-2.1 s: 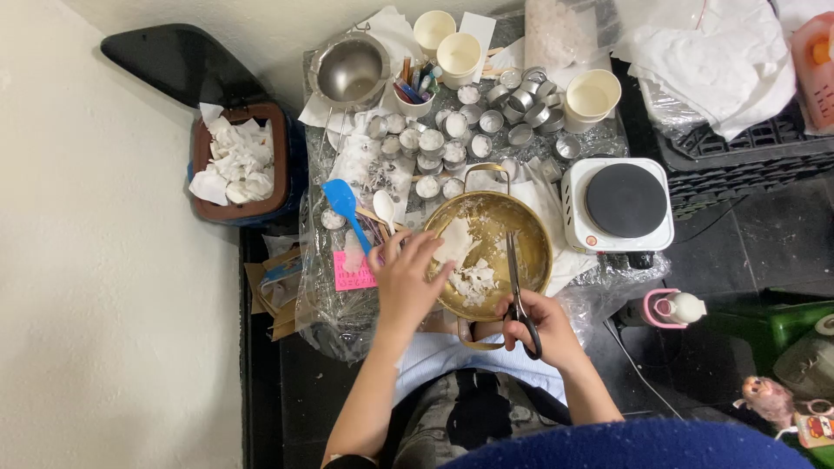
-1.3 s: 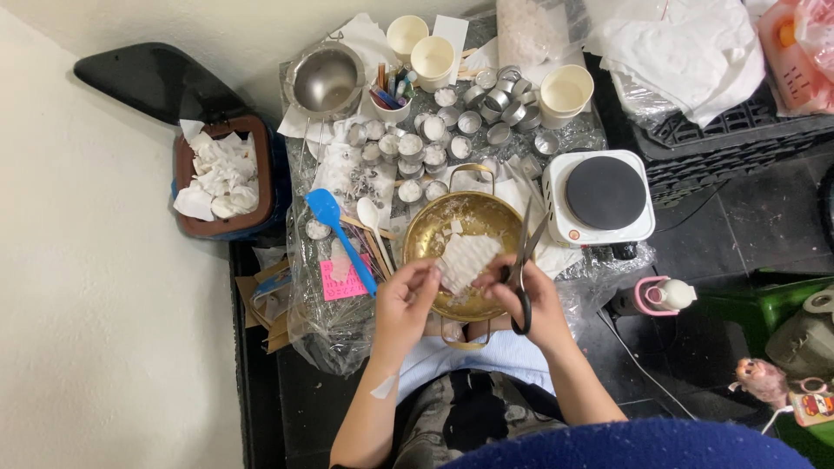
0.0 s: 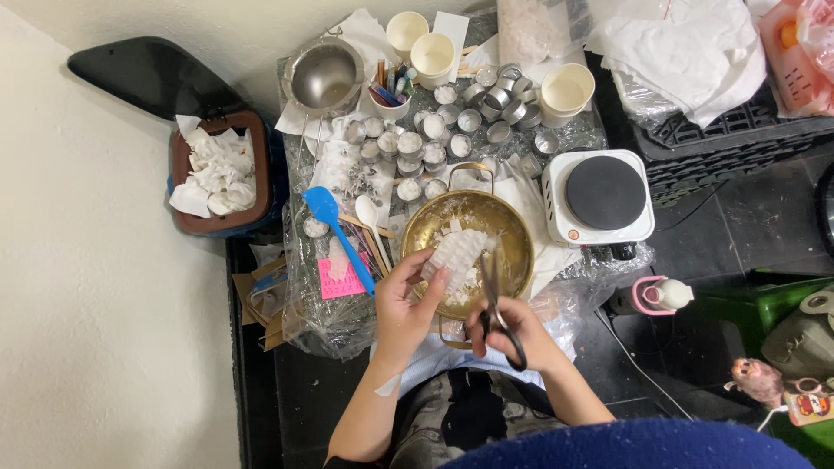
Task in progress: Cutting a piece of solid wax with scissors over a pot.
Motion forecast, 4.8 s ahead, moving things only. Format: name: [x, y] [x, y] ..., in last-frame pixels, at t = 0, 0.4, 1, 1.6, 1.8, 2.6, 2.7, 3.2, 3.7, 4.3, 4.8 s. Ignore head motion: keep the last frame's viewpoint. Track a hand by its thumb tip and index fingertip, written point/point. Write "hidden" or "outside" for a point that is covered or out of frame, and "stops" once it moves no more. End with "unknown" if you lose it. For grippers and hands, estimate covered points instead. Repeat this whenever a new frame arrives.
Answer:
black-handled scissors: [494, 310] [487, 314] [491, 313] [480, 321] [480, 320] [480, 321] [479, 323] [478, 325] stops
left hand: [446, 273]/[437, 253] [446, 275]/[439, 254] [440, 278]/[433, 254] [437, 277]/[428, 256] [438, 277]/[429, 256] [438, 279]/[430, 257] [437, 278]/[429, 257] [433, 277]/[428, 254] [436, 279]/[432, 261] [433, 279]/[432, 264] [427, 278]/[420, 262]
right hand: [488, 342]/[473, 324] [481, 351]/[477, 338] [488, 351]/[480, 339] [473, 361]/[475, 344] [472, 360]/[474, 342] [471, 360]/[475, 340] [471, 363]/[475, 343] [474, 367]/[474, 348] [475, 370]/[476, 355] stops

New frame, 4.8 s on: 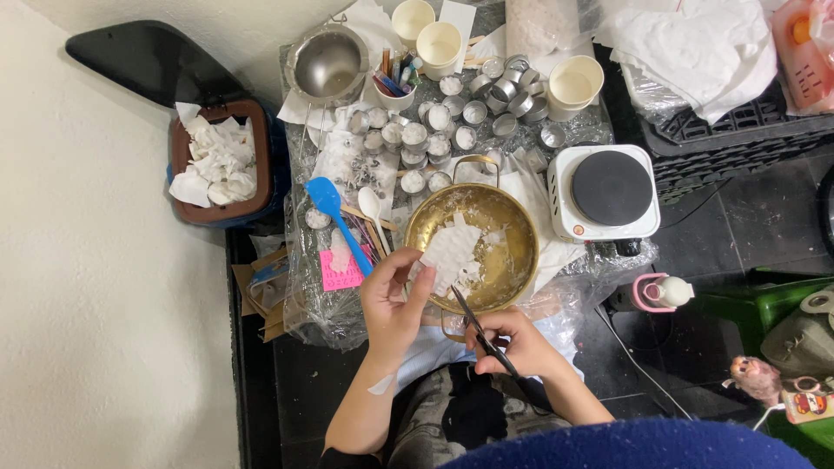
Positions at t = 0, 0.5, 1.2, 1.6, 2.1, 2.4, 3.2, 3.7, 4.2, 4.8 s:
black-handled scissors: [477, 326] [478, 324] [485, 319] [485, 321] [487, 320] [488, 317] [494, 304] [505, 290] [514, 289] [495, 315]
white textured wax slab: [447, 255] [439, 250] [458, 255] [459, 258] [458, 257] [465, 257] [477, 266] [472, 267] [438, 265] [444, 277]
left hand: [431, 273]/[424, 256] [434, 272]/[418, 256] [462, 283]/[453, 269] [463, 284]/[453, 272] [462, 282]/[453, 268] [468, 283]/[457, 264] [482, 289]/[465, 279] [478, 291]/[470, 273] [437, 284]/[439, 263] [439, 288]/[440, 272]
right hand: [477, 371]/[475, 349] [473, 365]/[473, 341] [464, 351]/[472, 328] [463, 347]/[477, 329] [463, 344]/[478, 328] [467, 348]/[476, 328] [472, 333]/[475, 315] [488, 317]/[487, 308] [497, 321]/[492, 304] [476, 346]/[480, 334]

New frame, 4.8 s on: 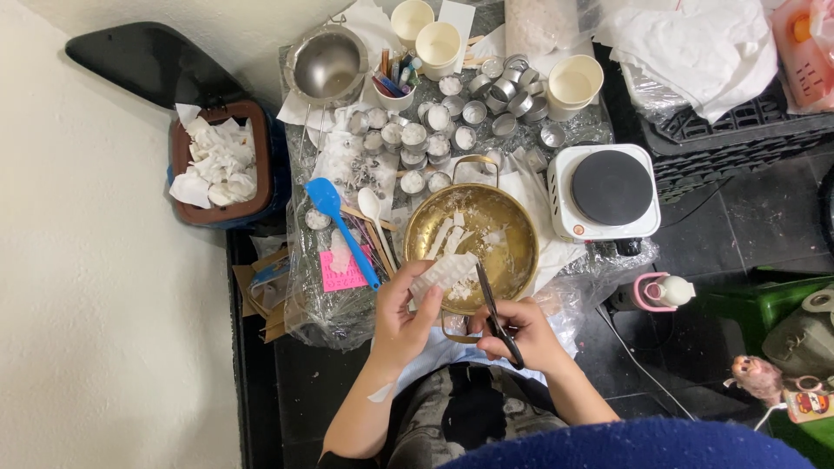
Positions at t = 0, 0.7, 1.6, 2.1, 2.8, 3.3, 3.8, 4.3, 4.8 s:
black-handled scissors: [494, 314] [495, 319] [494, 320] [495, 325] [497, 325] [486, 334] [485, 333] [492, 337] [494, 337]
white textured wax slab: [443, 276] [432, 274] [438, 273] [441, 276] [443, 280] [428, 267] [436, 265] [440, 268] [448, 267]
left hand: [438, 287]/[439, 271] [428, 283]/[421, 260] [432, 282]/[434, 271] [435, 288]/[437, 273] [439, 288]/[438, 274] [424, 270]/[431, 256] [438, 269]/[435, 256] [445, 274]/[441, 274] [451, 271]/[434, 286]
right hand: [475, 345]/[479, 332] [479, 349]/[485, 336] [492, 371]/[482, 340] [502, 375]/[483, 347] [497, 369]/[487, 347] [483, 375]/[485, 351] [482, 375]/[484, 350] [490, 381]/[492, 357] [492, 381]/[496, 356]

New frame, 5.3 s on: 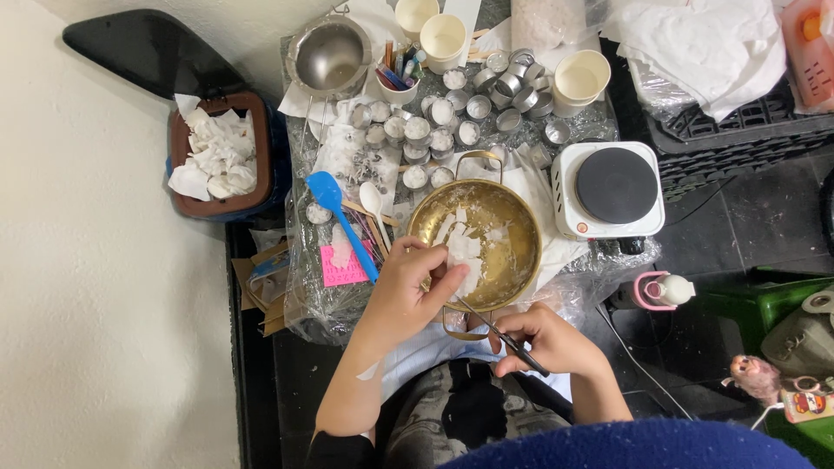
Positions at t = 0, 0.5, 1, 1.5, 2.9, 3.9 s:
black-handled scissors: [496, 332] [497, 334] [515, 302] [527, 261] stops
white textured wax slab: [460, 261] [467, 264] [422, 246] [474, 270] stops
left hand: [465, 272]/[445, 282] [471, 276]/[447, 283] [425, 249]/[428, 242] [464, 277]/[467, 264] [475, 291]/[460, 286] [452, 281]/[455, 281]
right hand: [497, 378]/[503, 351] [499, 379]/[499, 354] [517, 351]/[492, 303] [499, 283]/[492, 275] [514, 268]/[497, 287] [508, 274]/[486, 282]

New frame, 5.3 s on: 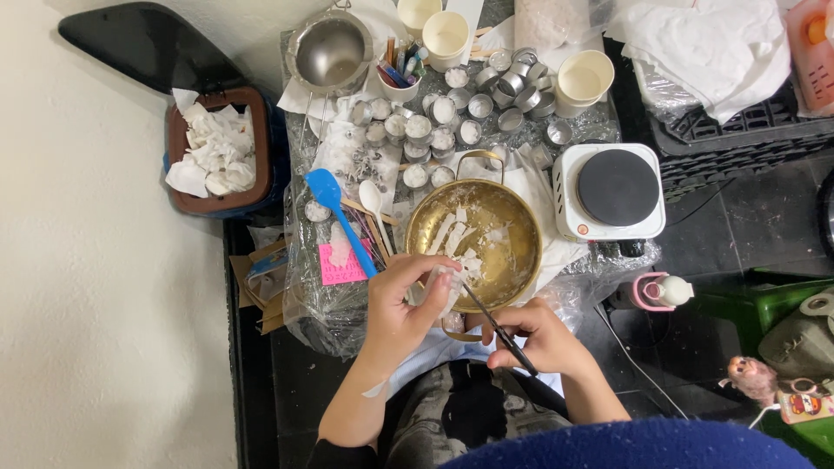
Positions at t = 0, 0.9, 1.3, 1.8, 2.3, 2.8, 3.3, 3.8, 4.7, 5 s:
white textured wax slab: [446, 289] [445, 293] [445, 292] [434, 289] [440, 289] [444, 291] [450, 287] [444, 283] [444, 283] [453, 265]
left hand: [448, 277]/[453, 266] [449, 277]/[455, 268] [448, 276]/[455, 265] [437, 271]/[445, 264] [442, 273]/[448, 264] [446, 274]/[454, 262] [438, 267]/[449, 253] [428, 259]/[432, 243] [442, 266]/[438, 246] [456, 290]/[432, 239]

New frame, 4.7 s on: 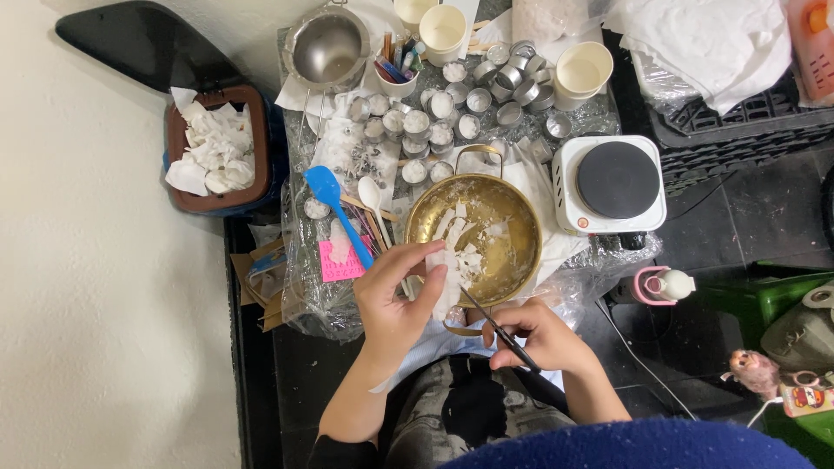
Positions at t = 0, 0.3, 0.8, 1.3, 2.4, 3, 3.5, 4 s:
white textured wax slab: [443, 281] [452, 264] [454, 264] [454, 265] [432, 267] [442, 267] stops
left hand: [441, 264]/[437, 245] [456, 288]/[431, 238] [455, 280]/[437, 246] [455, 282]/[438, 247] [439, 271]/[430, 243] [446, 272]/[443, 244] [449, 272]/[445, 245] [453, 273]/[449, 248]
right hand: [491, 367]/[494, 345] [491, 354]/[498, 335] [490, 361]/[496, 339] [488, 358]/[495, 338] [500, 369]/[503, 335] stops

